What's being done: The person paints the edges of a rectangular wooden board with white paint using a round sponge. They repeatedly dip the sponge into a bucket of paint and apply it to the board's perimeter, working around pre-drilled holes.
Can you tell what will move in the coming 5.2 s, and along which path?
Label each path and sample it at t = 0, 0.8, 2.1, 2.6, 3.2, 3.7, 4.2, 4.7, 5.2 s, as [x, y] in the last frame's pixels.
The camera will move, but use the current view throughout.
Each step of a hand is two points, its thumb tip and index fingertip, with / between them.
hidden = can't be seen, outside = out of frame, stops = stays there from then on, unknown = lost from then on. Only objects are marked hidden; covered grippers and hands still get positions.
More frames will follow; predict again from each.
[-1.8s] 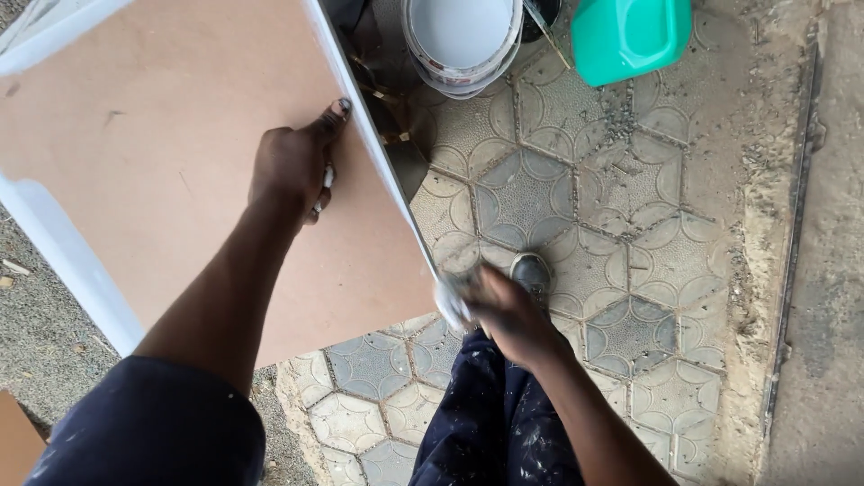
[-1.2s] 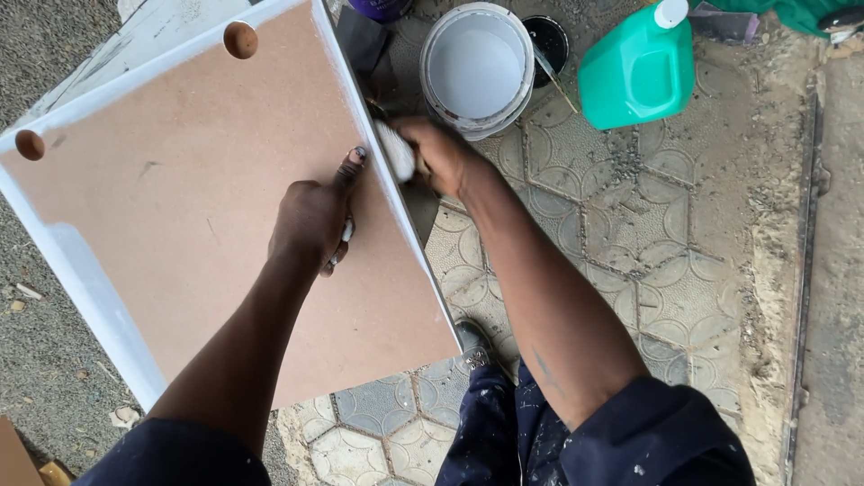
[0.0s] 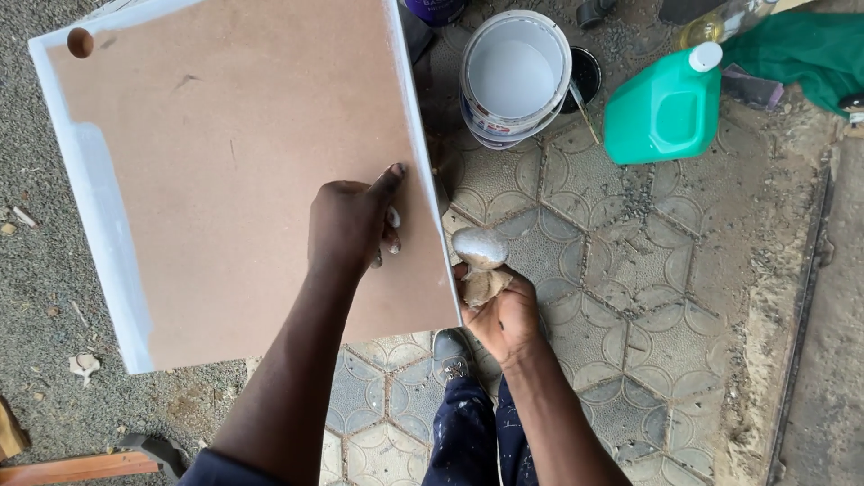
round painting sponge: [479, 257] [452, 21] [494, 291] [466, 157] [446, 221] outside [454, 292] [459, 299] [463, 305]
left hand: [401, 170]/[398, 224] [411, 130]/[388, 208] [382, 123]/[389, 209] [380, 119]/[394, 198] [364, 117]/[394, 199] [352, 113]/[373, 201] [349, 110]/[369, 197] [349, 106]/[372, 196] [359, 120]/[388, 205]
right hand: [488, 263]/[470, 251] [469, 19]/[458, 1] [499, 283]/[489, 278] [452, 130]/[461, 154] [473, 228]/[442, 210] outside [479, 309]/[445, 291] unknown

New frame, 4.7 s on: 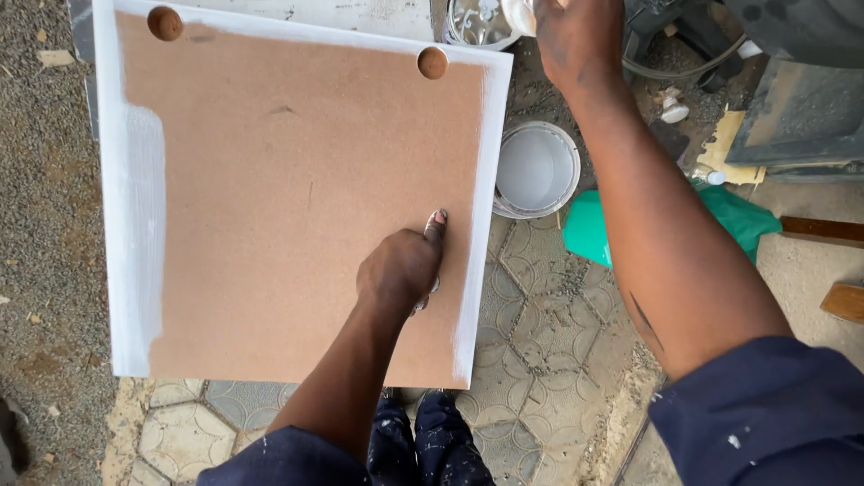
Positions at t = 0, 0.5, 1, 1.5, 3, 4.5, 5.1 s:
round painting sponge: [461, 375] [460, 378] [502, 392] [522, 331] [518, 178] [530, 198] [525, 143]
left hand: [437, 205]/[432, 285] [444, 221]/[435, 288] [444, 226]/[431, 299] [440, 217]/[429, 295] [548, 250]/[532, 245] [557, 252]/[567, 262] [473, 185]/[444, 242]

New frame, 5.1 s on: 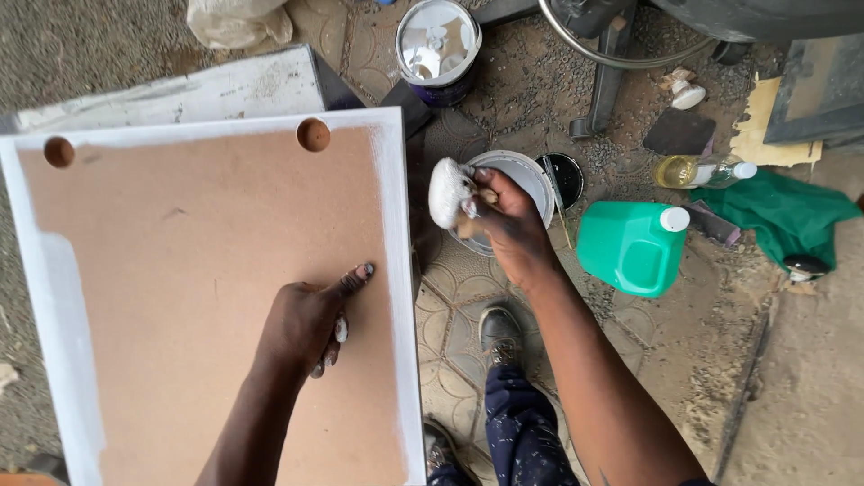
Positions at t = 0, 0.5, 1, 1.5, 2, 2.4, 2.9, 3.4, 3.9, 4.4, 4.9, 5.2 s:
round painting sponge: [452, 194] [419, 262] [456, 471] [431, 380] [434, 393] [418, 81] [426, 125] [445, 341] [458, 448] [423, 183] [391, 286] outside
left hand: [373, 265]/[343, 336] [381, 276]/[346, 333] [377, 265]/[337, 311] [378, 271]/[346, 320] [376, 266]/[341, 321] [365, 260]/[341, 330] [364, 255]/[339, 330] [373, 267]/[346, 321] [372, 271]/[340, 323] [362, 261]/[324, 337] [349, 252]/[334, 331] [354, 255]/[336, 316]
right hand: [464, 203]/[461, 181] [435, 262]/[422, 231] [464, 478]/[463, 450] [439, 376]/[440, 363] [451, 393]/[446, 386] [429, 92]/[426, 78] [423, 124]/[415, 102] [438, 321]/[424, 314] [470, 451]/[457, 438] [426, 160]/[438, 184] [395, 290]/[410, 286] outside

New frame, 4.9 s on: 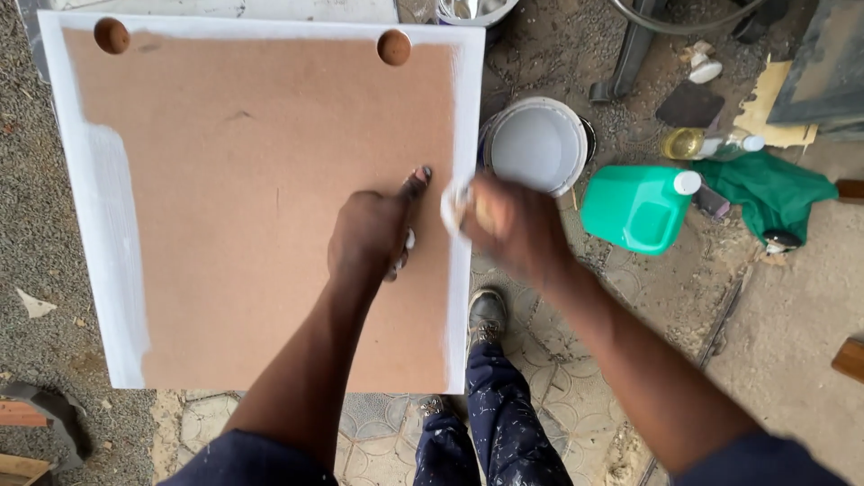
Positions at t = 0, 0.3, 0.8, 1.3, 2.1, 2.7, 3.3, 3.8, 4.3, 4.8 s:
wooden board with white-painted edges: [273, 209] [273, 209] [273, 209] [273, 209] [273, 209] [273, 209] [273, 209] [273, 209] [305, 218] [330, 279]
round painting sponge: [458, 208] [452, 402] [506, 372] [474, 403] [496, 63] [482, 228] [485, 428] [505, 351] [404, 406] [464, 374]
left hand: [428, 168]/[408, 243] [431, 172]/[408, 230] [444, 188]/[414, 235] [451, 199]/[413, 238] [440, 184]/[412, 247] [431, 215]/[418, 245] [449, 197]/[407, 256] [361, 266]/[341, 319] [266, 365]/[269, 360] [359, 403]/[364, 375]
right hand: [462, 211]/[474, 209] [457, 412]/[463, 418] [526, 384]/[515, 358] [474, 389]/[476, 391] [512, 75]/[506, 48] [478, 217]/[463, 208] [485, 401]/[472, 411] [526, 335]/[503, 316] [431, 397]/[416, 373] [489, 373]/[485, 350]

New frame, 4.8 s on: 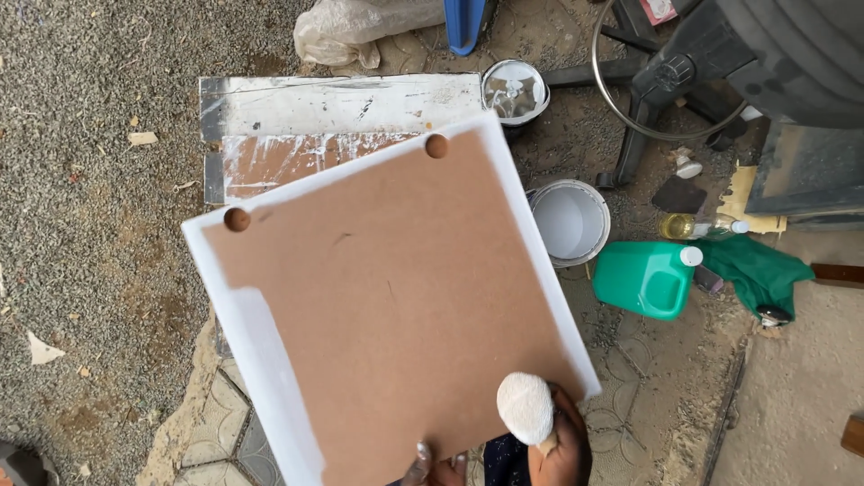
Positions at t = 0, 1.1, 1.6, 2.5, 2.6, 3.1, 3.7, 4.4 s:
wooden board with white-painted edges: [391, 317] [382, 239] stops
round painting sponge: [525, 408] [609, 263] [583, 224] [554, 222] [555, 226] [560, 240] [563, 230] [581, 277]
left hand: [422, 435]/[421, 412] [559, 317]/[561, 296] [585, 302]/[566, 288] [587, 293]/[560, 288] [585, 296]/[559, 290] [585, 303]/[561, 297] [595, 265]/[596, 261] [511, 202]/[492, 186]
right hand: [550, 406]/[543, 386] [618, 274]/[613, 260] [588, 226]/[591, 215] [557, 210]/[570, 216] [560, 214]/[567, 217] [558, 220]/[565, 226] [573, 219]/[571, 228] [595, 266]/[580, 254]

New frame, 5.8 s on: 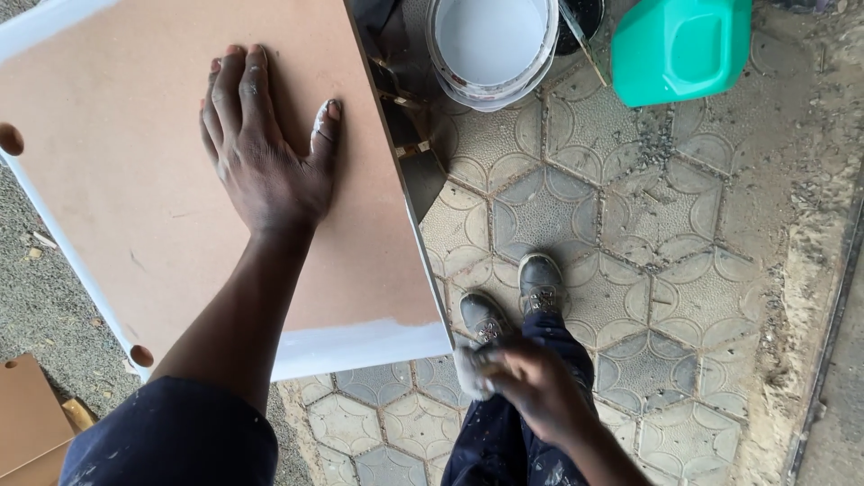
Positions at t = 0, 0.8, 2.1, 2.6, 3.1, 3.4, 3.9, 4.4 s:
round painting sponge: [474, 371] [444, 298] [462, 299] [460, 314] [401, 26] [424, 178] [484, 278] [384, 65]
left hand: [333, 99]/[253, 45] [327, 96]/[250, 42] [314, 87]/[250, 36] [321, 88]/[252, 36] [325, 90]/[257, 36] [325, 85]/[258, 34] [328, 98]/[261, 47] [323, 95]/[256, 43]
right hand: [480, 364]/[476, 355] [462, 303]/[465, 291] [466, 304]/[475, 299] [462, 305]/[460, 303] [420, 15]/outside [423, 154]/[404, 144] [501, 284]/[473, 268] [400, 63]/[398, 75]

